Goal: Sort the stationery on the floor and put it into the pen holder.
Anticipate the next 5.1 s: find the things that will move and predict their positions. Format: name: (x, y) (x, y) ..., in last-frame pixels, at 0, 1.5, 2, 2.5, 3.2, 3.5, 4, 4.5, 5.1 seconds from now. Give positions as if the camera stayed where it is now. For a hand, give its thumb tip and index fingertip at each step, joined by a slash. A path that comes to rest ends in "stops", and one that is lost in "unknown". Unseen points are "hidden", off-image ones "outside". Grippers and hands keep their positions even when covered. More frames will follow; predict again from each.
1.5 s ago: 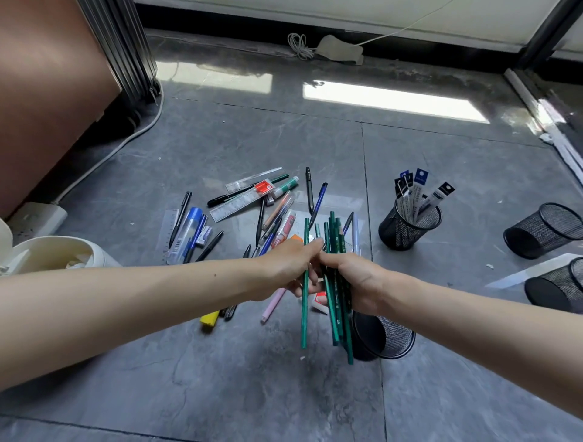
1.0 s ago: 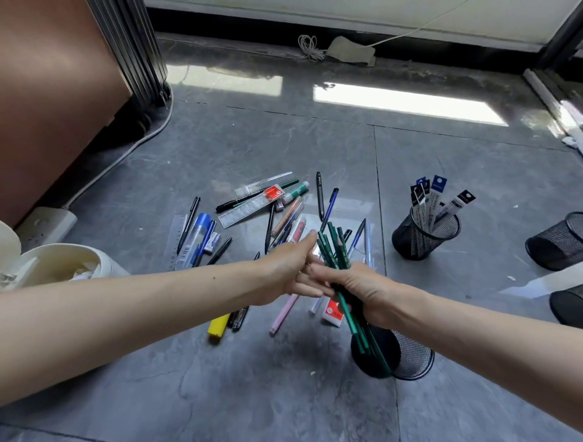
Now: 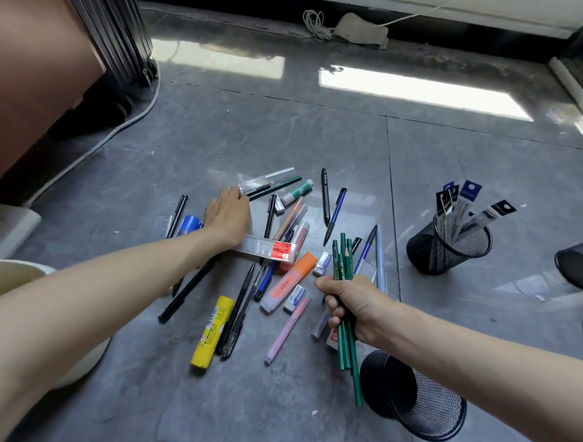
bunch of green pencils: (346, 310) (380, 312) (363, 291) (386, 311) (446, 308) (444, 346) (429, 359) (410, 339) (476, 272)
black mesh pen holder: (414, 394) (414, 394) (414, 394) (414, 394) (414, 394) (414, 394) (414, 394) (414, 394) (453, 343)
left hand: (239, 207)/(242, 202) (388, 379)/(373, 362) outside (444, 358)/(417, 257) (521, 313)/(475, 309) (512, 356)/(492, 357) (490, 384)/(452, 337) (479, 409)/(416, 321) (431, 313)/(443, 310)
right hand: (315, 286)/(316, 285) (344, 260)/(356, 296) (330, 266)/(347, 301) (347, 287)/(370, 305) (422, 306)/(422, 296) (430, 354)/(413, 325) (399, 378)/(388, 362) (433, 390)/(432, 311) (487, 314)/(482, 312)

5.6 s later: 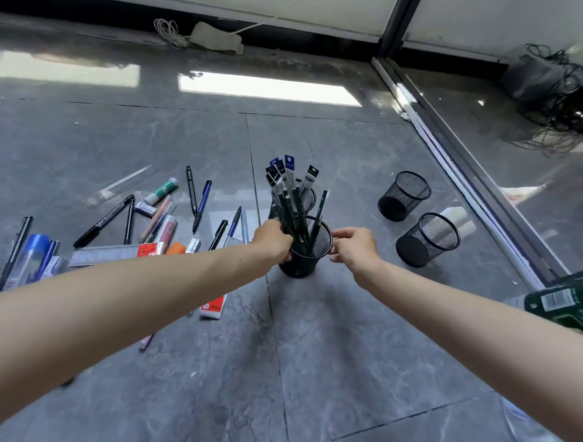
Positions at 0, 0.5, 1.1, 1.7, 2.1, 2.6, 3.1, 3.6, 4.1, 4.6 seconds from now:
black mesh pen holder: (427, 240) (435, 234) (409, 270) (236, 351) (230, 364) (217, 386) stops
clear ruler with red label: (117, 254) (117, 254) (117, 254) (117, 254) (117, 254) (117, 254) (117, 254) (119, 254) (149, 249) (224, 278)
clear ruler with red label: (219, 293) (219, 293) (219, 293) (219, 293) (219, 293) (219, 293) (214, 291) (225, 281) (221, 268) (214, 294)
left hand: (283, 237)/(290, 234) (292, 246)/(288, 256) (291, 244)/(286, 259) (218, 299)/(216, 314) (142, 327)/(143, 331) (211, 283)/(197, 278) (210, 303)/(198, 308) (102, 257)/(121, 239) (162, 239)/(151, 237) (181, 294)/(188, 278)
right hand: (334, 245)/(327, 237) (383, 240)/(399, 238) (404, 262)/(401, 273) (222, 330)/(211, 315) (224, 329)/(220, 329) (233, 298)/(237, 306) (250, 281)/(223, 245) (224, 290)/(211, 294) (196, 264)/(199, 270) (193, 273)/(187, 279)

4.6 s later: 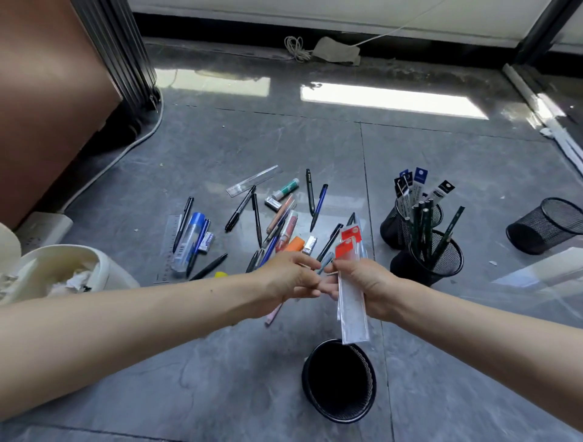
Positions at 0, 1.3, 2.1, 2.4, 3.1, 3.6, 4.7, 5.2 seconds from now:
clear ruler with red label: (354, 278) (320, 275) (332, 261) (339, 260) (357, 246) (358, 250) (363, 283) (351, 276)
clear ruler with red label: (351, 292) (317, 285) (330, 266) (337, 263) (355, 254) (357, 265) (363, 292) (352, 285)
transparent plastic ruler: (168, 246) (185, 241) (254, 164) (262, 160) (323, 222) (319, 260) hidden hidden
clear ruler in plastic sleeve: (253, 180) (253, 180) (253, 180) (266, 175) (326, 241) (317, 260) hidden hidden
orange highlighter: (292, 246) (292, 246) (292, 246) (292, 246) (292, 246) (292, 246) (287, 256) (326, 268)
left hand: (315, 284)/(320, 272) (198, 253)/(182, 260) (242, 182)/(244, 185) (266, 183)/(253, 175) (336, 223)/(340, 225) (340, 229)/(344, 243) (272, 277)/(268, 268) (334, 292)/(331, 296)
right hand: (326, 268)/(321, 272) (292, 261)/(288, 272) (310, 246)/(305, 253) (317, 245)/(312, 250) (338, 201)/(324, 228) (336, 199)/(327, 232) (331, 271)/(336, 271) (319, 246)/(315, 267)

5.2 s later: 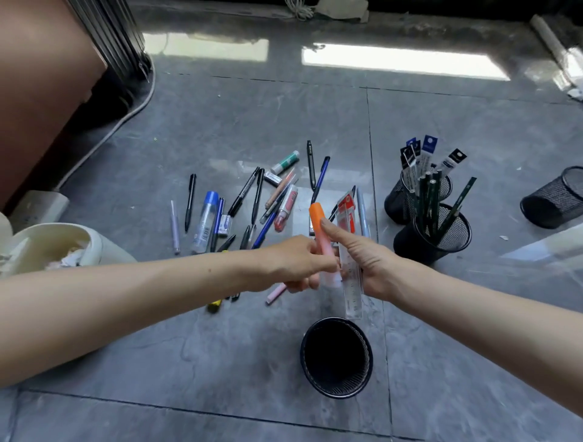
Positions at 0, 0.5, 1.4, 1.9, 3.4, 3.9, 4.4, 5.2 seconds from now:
clear ruler with red label: (350, 252) (335, 253) (322, 269) (336, 266) (397, 300) (367, 335) (378, 333) (377, 345)
clear ruler with red label: (350, 262) (335, 264) (325, 280) (338, 278) (394, 305) (364, 337) (375, 334) (375, 346)
orange highlighter: (324, 244) (331, 252) (311, 259) (323, 267) (367, 304) (345, 337) (352, 336) (347, 332)
yellow glue stick: (215, 303) (215, 303) (322, 271) (344, 270) (361, 348) (352, 362) (357, 365) (350, 374)
clear glue bottle with blue cap: (206, 221) (206, 221) (206, 221) (199, 207) (344, 328) (328, 347) (338, 348) (341, 354)
left hand: (331, 269)/(329, 273) (266, 230)/(258, 245) (299, 272)/(300, 261) (221, 225)/(224, 212) (340, 345)/(350, 322) (330, 361)/(327, 355) (335, 354)/(335, 345) (342, 360)/(346, 338)
right hand: (315, 221)/(313, 244) (306, 245)/(311, 243) (289, 221)/(289, 259) (307, 269)/(294, 251) (315, 325)/(346, 285) (318, 370)/(337, 288) (328, 375)/(334, 320) (342, 368)/(349, 313)

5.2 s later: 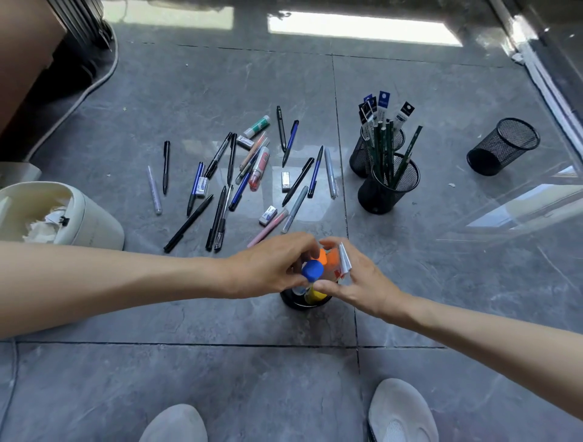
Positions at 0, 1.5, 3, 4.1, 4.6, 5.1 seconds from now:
green and white glue stick: (256, 127) (258, 123) (239, 160) (294, 260) (289, 269) (296, 263)
small white eraser in sleeve: (244, 142) hidden (251, 173) hidden hidden hidden
small white and blue eraser: (268, 215) (268, 215) (268, 228) (281, 206) (293, 208) (304, 230)
left hand: (310, 279)/(313, 259) (252, 130)/(249, 121) (256, 176)/(248, 176) (279, 275)/(275, 257) (297, 263)/(281, 252) (293, 267)/(285, 260)
right hand: (310, 283)/(316, 245) (283, 172)/(283, 163) (263, 230)/(272, 216) (282, 205)/(287, 202) (286, 204)/(297, 208) (301, 223)/(321, 219)

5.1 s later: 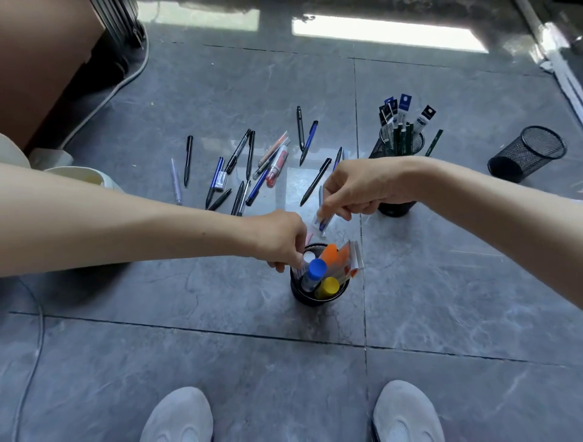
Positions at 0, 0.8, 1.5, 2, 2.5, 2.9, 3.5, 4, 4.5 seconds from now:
clear glue bottle with blue cap: (313, 273) (313, 273) (313, 273) (314, 270) (321, 270) (323, 267) stops
small white eraser in sleeve: hidden (299, 291) (299, 284) (300, 280) stops
small white and blue eraser: (220, 180) (220, 180) (220, 180) (220, 180) (220, 180) (238, 198) (272, 232) (309, 270) (305, 276)
left hand: (306, 261)/(299, 254) (290, 285)/(285, 285) (311, 260)/(309, 253) (299, 288)/(287, 279) (295, 249)/(288, 244) (218, 176)/(219, 174) (239, 180)/(234, 172) (317, 269)/(312, 258) (277, 184)/(275, 178)
right hand: (318, 218)/(337, 215) (318, 229)/(307, 236) (309, 258)/(309, 241) (316, 264)/(310, 247) (330, 257)/(315, 254) (316, 259)/(310, 251) (320, 260)/(309, 249) (322, 258)/(318, 247) (315, 250)/(319, 244)

